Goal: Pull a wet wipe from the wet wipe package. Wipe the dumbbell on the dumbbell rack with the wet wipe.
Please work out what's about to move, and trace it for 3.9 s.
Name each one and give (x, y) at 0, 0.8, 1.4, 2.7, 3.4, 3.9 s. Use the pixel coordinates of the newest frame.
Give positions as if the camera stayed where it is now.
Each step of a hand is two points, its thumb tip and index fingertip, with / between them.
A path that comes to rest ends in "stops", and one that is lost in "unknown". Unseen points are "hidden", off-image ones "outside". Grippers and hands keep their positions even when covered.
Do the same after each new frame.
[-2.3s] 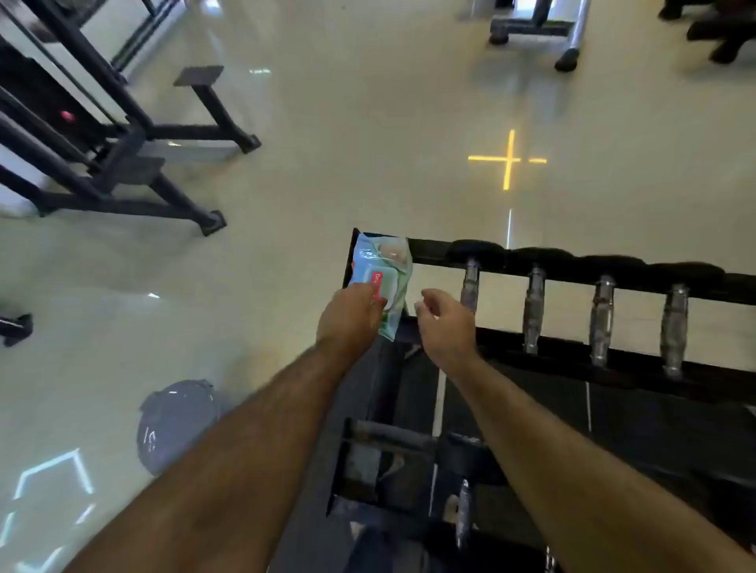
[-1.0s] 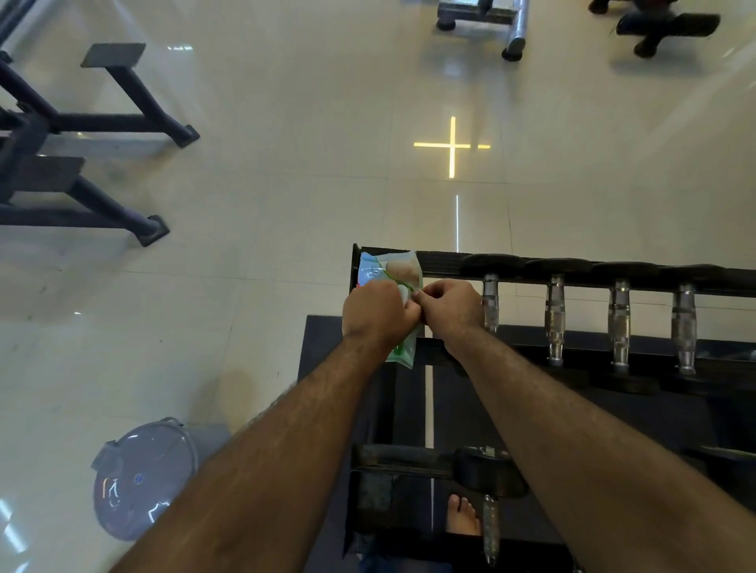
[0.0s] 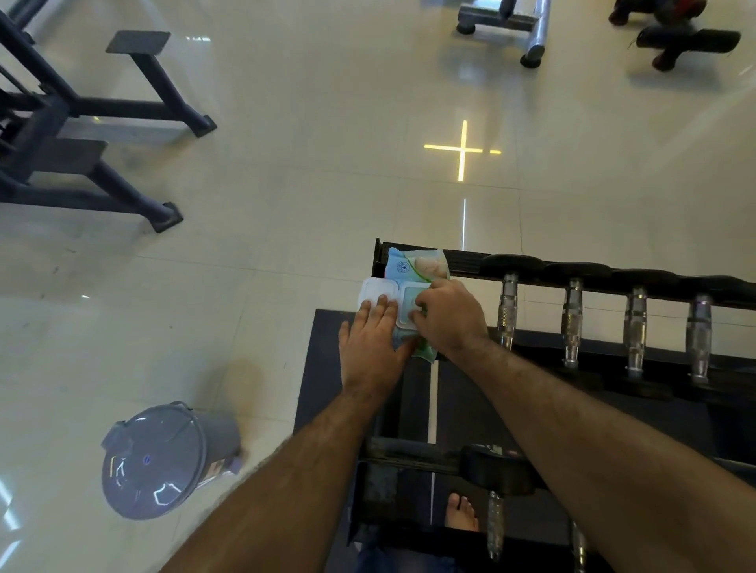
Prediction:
white wet wipe: hidden hidden (417, 279) (534, 137) (451, 172) (444, 161)
left hand: (416, 336)/(390, 298) (411, 341)/(384, 305) (418, 339)/(388, 305) (567, 98)/(521, 148) (434, 79)/(421, 29) (407, 71)/(429, 43)
right hand: (409, 308)/(421, 302) (407, 317)/(414, 294) (420, 273)/(425, 274) outside (540, 137)/(568, 120) (499, 150)/(490, 135)

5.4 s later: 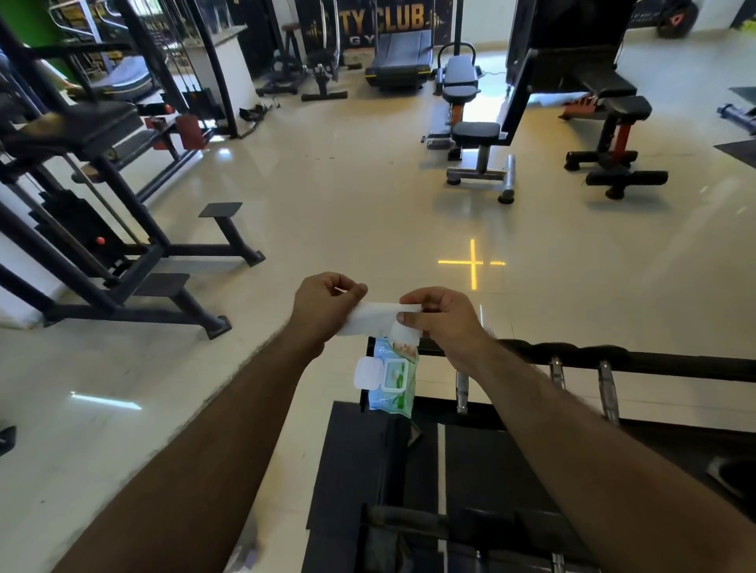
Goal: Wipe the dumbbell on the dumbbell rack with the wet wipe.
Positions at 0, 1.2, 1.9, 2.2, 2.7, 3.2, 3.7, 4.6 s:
white wet wipe: (380, 320) (434, 377) (450, 369) (472, 363) (473, 375) (465, 401) (473, 385) (422, 366)
left hand: (362, 284)/(358, 293) (424, 367)/(429, 368) (445, 374)/(445, 363) (460, 388)/(474, 370) (464, 387)/(477, 381) (462, 399)/(466, 394) (466, 385)/(474, 383) (422, 364)/(424, 362)
right hand: (400, 321)/(403, 305) (444, 367)/(438, 366) (468, 421)/(503, 368) (467, 422)/(505, 366) (468, 420)/(504, 367) (471, 419)/(504, 369) (469, 419)/(504, 368) (454, 429)/(459, 384)

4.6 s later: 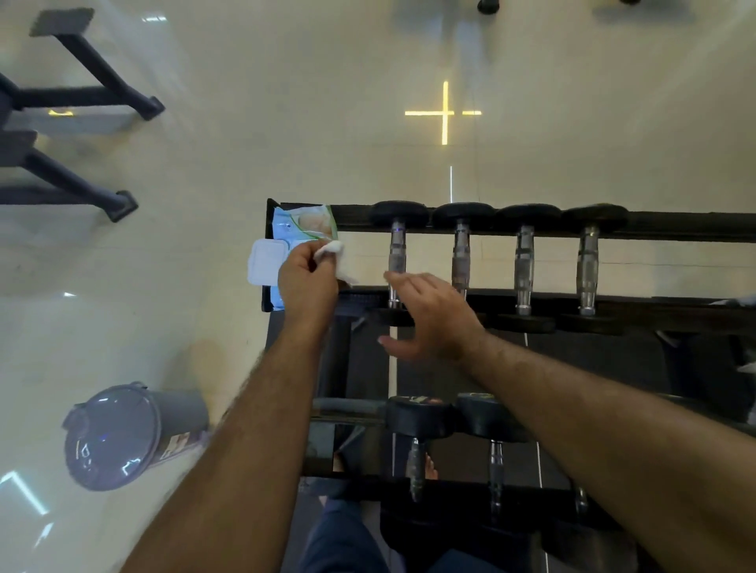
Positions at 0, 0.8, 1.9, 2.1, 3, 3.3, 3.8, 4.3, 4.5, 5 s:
white wet wipe: (332, 253) (323, 281) (418, 238) (416, 239) (405, 246) (407, 260) (420, 269) (410, 307) (412, 284) (387, 294)
left hand: (331, 250)/(334, 246) (313, 273)/(313, 268) (396, 255)/(409, 243) (401, 298)/(414, 298) (398, 250)/(402, 249) (398, 269)/(407, 261) (412, 271)/(421, 266) (402, 303)/(410, 300) (406, 280)/(412, 278) (377, 296)/(388, 292)
right hand: (378, 335)/(390, 273) (386, 329)/(388, 303) (404, 324)/(471, 238) stops

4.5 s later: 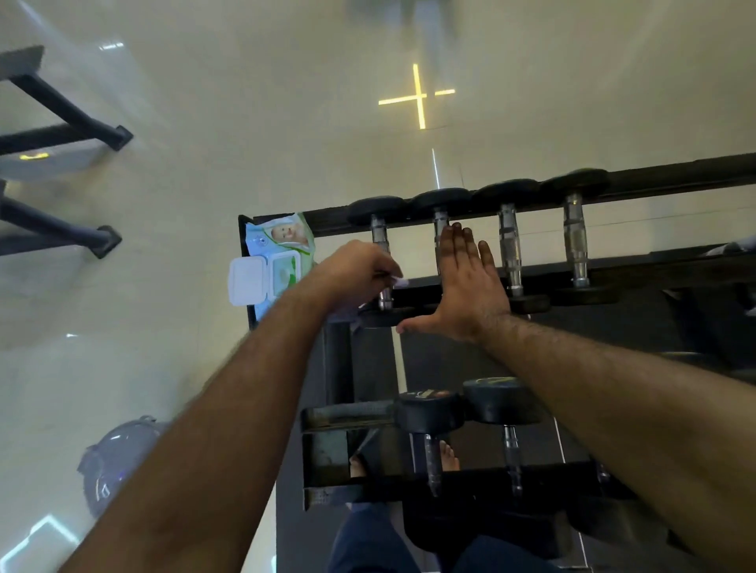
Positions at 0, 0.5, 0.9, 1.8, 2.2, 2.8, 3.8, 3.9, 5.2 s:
white wet wipe: (397, 282) (374, 296) (326, 276) (319, 283) (369, 225) (388, 231) (379, 266) (361, 234) (367, 296)
left hand: (390, 279)/(397, 276) (364, 299)/(375, 294) (324, 259)/(329, 260) (308, 266)/(313, 271) (364, 231)/(368, 222) (385, 257)/(396, 243) (375, 258)/(376, 259) (356, 237)/(358, 237) (365, 288)/(371, 285)
right hand: (394, 324)/(450, 226) (394, 326)/(449, 226) (372, 350)/(385, 280) (363, 341)/(373, 303) (386, 326)/(435, 230) stops

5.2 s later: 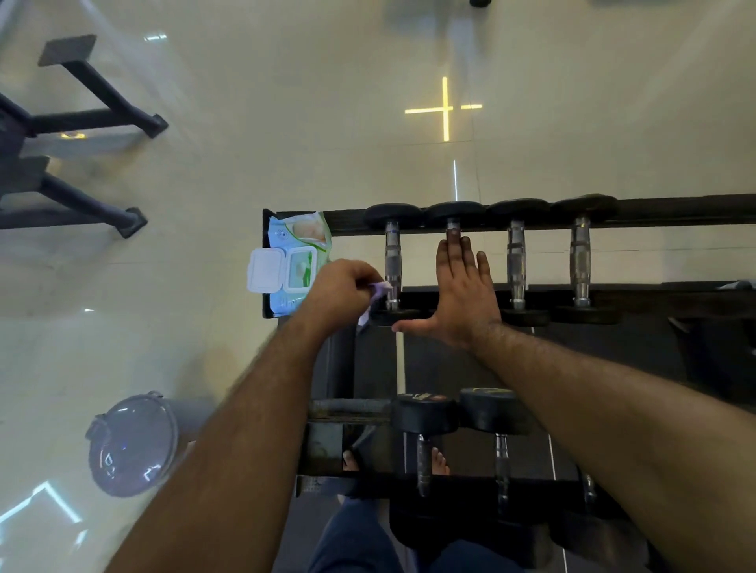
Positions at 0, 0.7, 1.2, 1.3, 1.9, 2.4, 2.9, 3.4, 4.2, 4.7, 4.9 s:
white wet wipe: (376, 295) (406, 300) (478, 275) (482, 267) (472, 229) (473, 236) (484, 280) (478, 264) (468, 239) (438, 278) (403, 269)
left hand: (374, 287)/(380, 286) (402, 275)/(400, 278) (470, 261)/(461, 271) (478, 257)/(468, 264) (464, 246)/(465, 230) (454, 256)/(465, 238) (485, 286)/(483, 285) (449, 302)/(448, 307) (454, 252)/(462, 244) (433, 272)/(444, 264) (399, 262)/(401, 255)
right hand: (393, 323)/(445, 241) (481, 356)/(531, 281) (531, 317)/(536, 250) (535, 318)/(540, 253) (505, 332)/(496, 263) (502, 332)/(496, 265) (502, 332)/(496, 266) (502, 332)/(497, 267) (501, 331)/(497, 267) (500, 329)/(492, 268) (443, 350)/(436, 304)

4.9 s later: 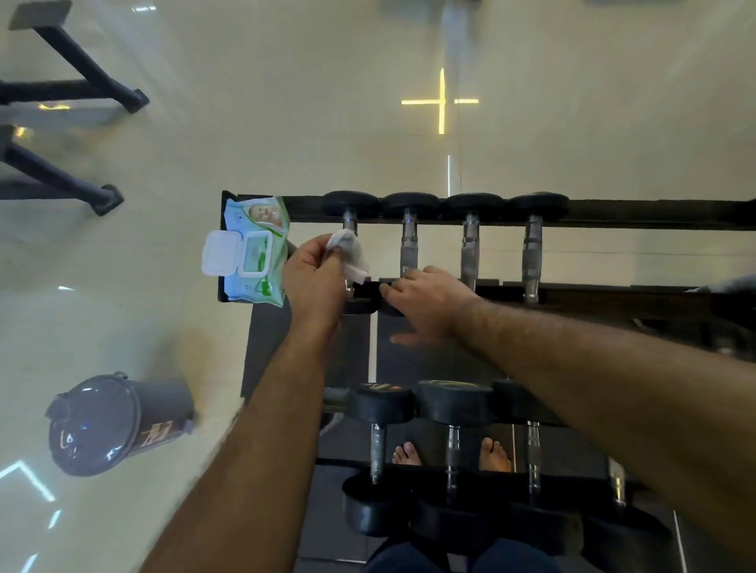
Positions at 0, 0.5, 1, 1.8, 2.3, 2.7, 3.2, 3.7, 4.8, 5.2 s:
white wet wipe: (348, 253) (334, 258) (370, 247) (414, 282) (424, 282) (409, 293) (402, 209) (417, 218) (325, 263) (353, 258)
left hand: (345, 246)/(347, 239) (328, 252)/(328, 245) (364, 240)/(367, 234) (403, 274)/(418, 269) (419, 278)/(431, 274) (405, 287)/(410, 290) (394, 212)/(397, 216) (407, 235)/(416, 223) (313, 258)/(313, 249) (343, 253)/(344, 246)
right hand: (389, 336)/(387, 290) (382, 301)/(382, 299) (399, 322)/(407, 288) (444, 312)/(461, 243) (444, 311)/(460, 244) (443, 312)/(460, 245) (443, 311)/(459, 244) (442, 312)/(458, 245) (390, 305)/(389, 295) (402, 322)/(412, 294)

